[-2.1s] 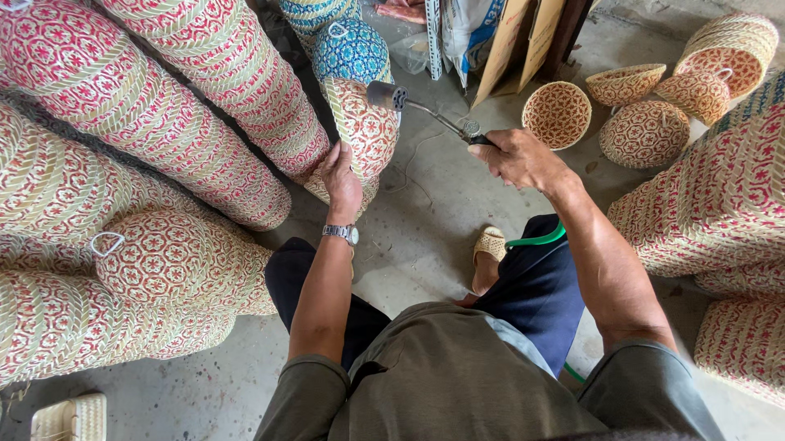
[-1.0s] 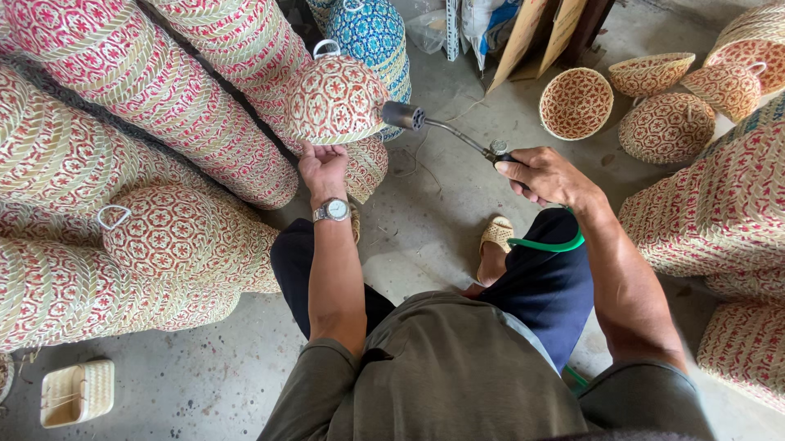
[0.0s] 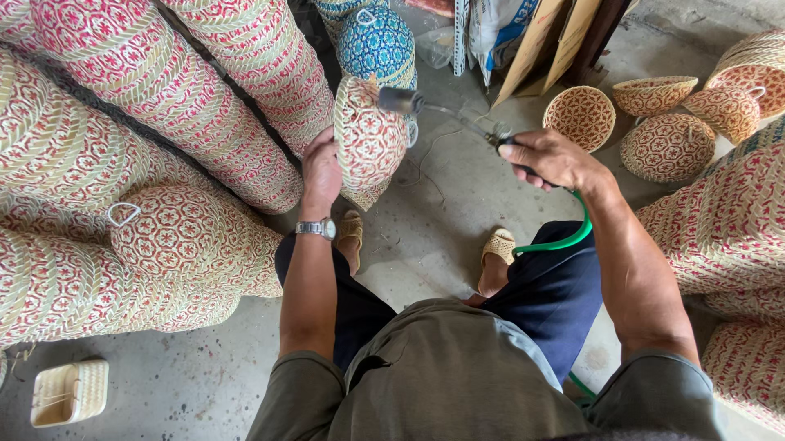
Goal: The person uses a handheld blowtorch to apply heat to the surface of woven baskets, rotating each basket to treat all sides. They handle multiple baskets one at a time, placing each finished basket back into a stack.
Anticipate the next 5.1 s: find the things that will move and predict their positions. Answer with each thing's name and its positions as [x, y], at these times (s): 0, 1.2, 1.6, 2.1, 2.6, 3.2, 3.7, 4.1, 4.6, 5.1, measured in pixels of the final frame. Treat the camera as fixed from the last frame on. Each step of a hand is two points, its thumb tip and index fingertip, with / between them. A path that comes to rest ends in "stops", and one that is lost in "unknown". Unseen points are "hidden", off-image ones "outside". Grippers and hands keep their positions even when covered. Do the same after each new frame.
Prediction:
blowtorch with green hose: [469, 124] [467, 121] [439, 117] [486, 101] [492, 110] [432, 166] [424, 185] [421, 177] [448, 167] [484, 141]
red-patterned woven dome basket: [369, 135] [335, 119] [379, 126] [410, 136] [452, 200] [402, 147] [341, 123] [339, 123] [330, 130] [373, 116]
left hand: [337, 144]/[344, 123] [355, 185]/[367, 166] [388, 194]/[397, 178] [430, 202]/[441, 184] [407, 185]/[392, 157] [367, 187]/[367, 177] [346, 184]/[328, 170] [344, 184]/[320, 170] [342, 185]/[321, 174] [350, 156]/[342, 146]
right hand: [502, 149]/[515, 171] [495, 152]/[511, 169] [463, 142]/[480, 154] [467, 157]/[488, 163] [495, 171]/[515, 166] [453, 197]/[470, 202] [451, 211]/[463, 212] [444, 206]/[459, 210] [474, 196]/[485, 211] [503, 168]/[515, 193]

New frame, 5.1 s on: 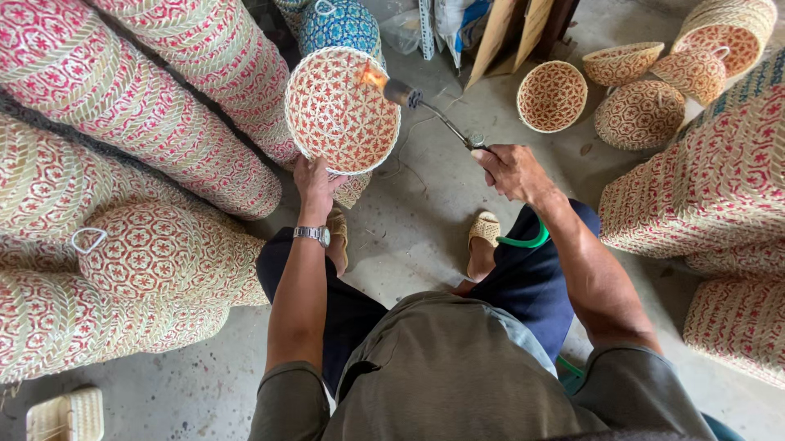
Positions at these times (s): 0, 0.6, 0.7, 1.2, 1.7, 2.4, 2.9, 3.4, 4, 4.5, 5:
blowtorch with green hose: [453, 127] [442, 128] [440, 141] [471, 107] [427, 150] [465, 106] [445, 113] [453, 145] [445, 147] [430, 138] [439, 130]
red-patterned woven dome basket: [342, 110] [374, 98] [367, 92] [371, 107] [390, 109] [411, 162] [392, 165] [342, 160] [277, 158] [284, 157] [299, 139]
left hand: [322, 153]/[314, 143] [350, 144]/[340, 123] [346, 141]/[332, 121] [336, 141]/[337, 135] [351, 140]/[351, 131] [368, 193]/[372, 187] [414, 225]/[411, 210] [316, 186]/[316, 180] [243, 204]/[249, 185] [215, 186]/[227, 170] [247, 174]/[251, 163]
right hand: [475, 153]/[488, 177] [463, 150]/[480, 170] [465, 160]/[482, 181] [492, 135]/[501, 164] [452, 169]/[468, 174] [458, 157]/[475, 165] [447, 156]/[458, 165] [483, 175]/[494, 193] [473, 184]/[484, 200] [470, 166]/[484, 182] [468, 161]/[475, 173]

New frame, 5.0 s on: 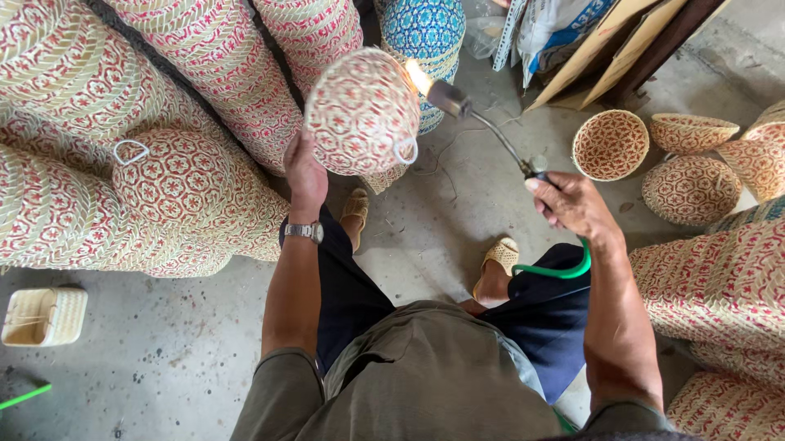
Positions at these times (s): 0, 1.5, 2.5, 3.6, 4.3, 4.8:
blowtorch with green hose: [507, 145] [507, 158] [578, 133] [565, 88] [533, 96] [529, 99]
red-patterned woven dome basket: [362, 113] [115, 172] [126, 158] hidden hidden hidden
short stack of nested red-patterned baskets: [386, 175] [386, 175] [386, 175] [386, 175] [437, 73] [422, 113]
left hand: [303, 133]/[309, 123] [114, 227]/[137, 210] [170, 141]/[129, 118] [343, 149]/[325, 152] [400, 163]/[397, 162] [394, 165]/[383, 182]
right hand: [527, 184]/[529, 198] [516, 197]/[518, 216] [569, 171]/[567, 189] [548, 129]/[547, 142] [526, 135]/[534, 143] [524, 137]/[536, 148]

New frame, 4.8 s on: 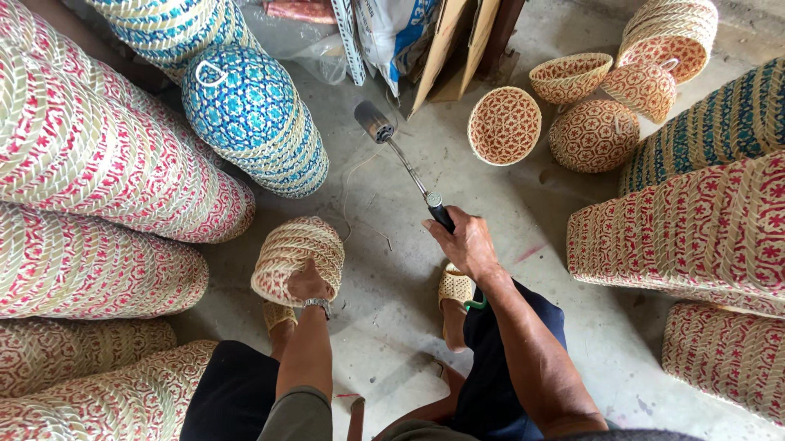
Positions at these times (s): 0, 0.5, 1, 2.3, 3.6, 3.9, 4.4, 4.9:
blowtorch with green hose: [415, 178] [411, 177] [404, 202] [414, 277] [432, 373] [458, 362] [456, 381] [421, 411]
short stack of nested red-patterned baskets: [298, 261] [329, 278] [371, 274] outside stops
red-patterned woven dome basket: hidden hidden hidden [276, 365] [158, 323] [172, 327] [201, 336] [198, 338]
left hand: [310, 254]/[307, 275] [332, 271]/[325, 267] [357, 286]/[351, 288] [263, 404]/[263, 391] [14, 407]/[39, 353] outside/[19, 362] [83, 358]/[105, 379] [104, 366]/[134, 382]
right hand: [426, 224]/[445, 227] [420, 232]/[441, 228] [410, 247]/[427, 242] [419, 318]/[435, 322] [469, 414]/[488, 419] [488, 404]/[506, 414] [486, 428]/[504, 423] outside/[487, 429]

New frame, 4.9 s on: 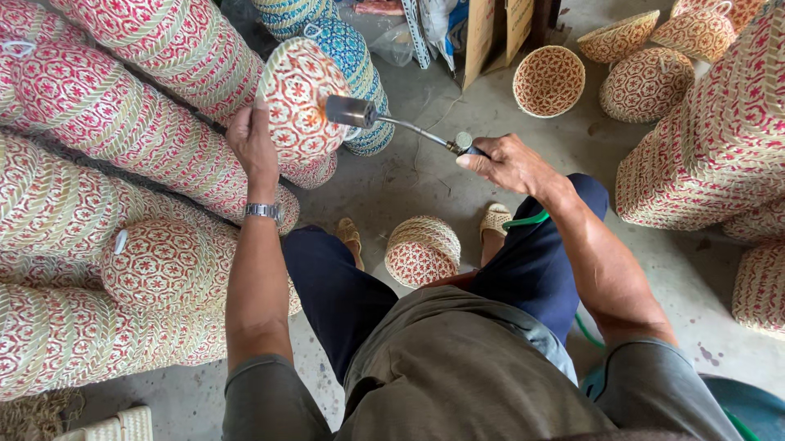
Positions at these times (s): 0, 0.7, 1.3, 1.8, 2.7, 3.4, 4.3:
blowtorch with green hose: [429, 135] [432, 153] [405, 118] [437, 129] [417, 122] [415, 93] [427, 87]
red-patterned woven dome basket: [302, 102] [284, 110] [315, 127] [289, 104] [268, 125] [288, 118] [362, 139]
left hand: [259, 102]/[269, 125] [224, 137]/[240, 118] [274, 133]/[284, 126] [236, 138]/[251, 118] [302, 163]/[301, 147] [318, 190]/[322, 179] [394, 207]/[402, 190]
right hand: [460, 161]/[479, 166] [459, 171]/[478, 179] [435, 145]/[456, 149] [469, 149]/[491, 164] [451, 147]/[478, 159] [439, 123]/[470, 133] [418, 144]/[436, 136]

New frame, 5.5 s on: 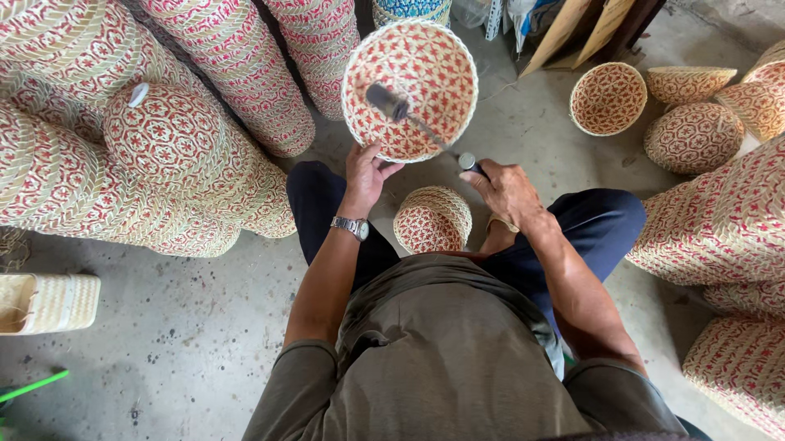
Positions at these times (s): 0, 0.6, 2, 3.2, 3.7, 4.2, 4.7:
blowtorch with green hose: [439, 140] [445, 116] [436, 135] [432, 139] [472, 130] [473, 126] [493, 128]
red-patterned woven dome basket: [410, 91] [392, 91] [373, 64] [372, 73] [346, 74] [357, 80] [357, 84]
left hand: [377, 143]/[374, 129] [373, 147]/[360, 133] [353, 124]/[329, 107] [357, 137]/[336, 123] [339, 136]/[318, 125] [342, 134]/[326, 122] [309, 107]/[308, 101]
right hand: [463, 177]/[479, 177] [467, 158]/[481, 156] [462, 170]/[481, 178] [452, 165]/[468, 174] [494, 164]/[507, 183] [493, 164]/[503, 174] [517, 160]/[525, 187]

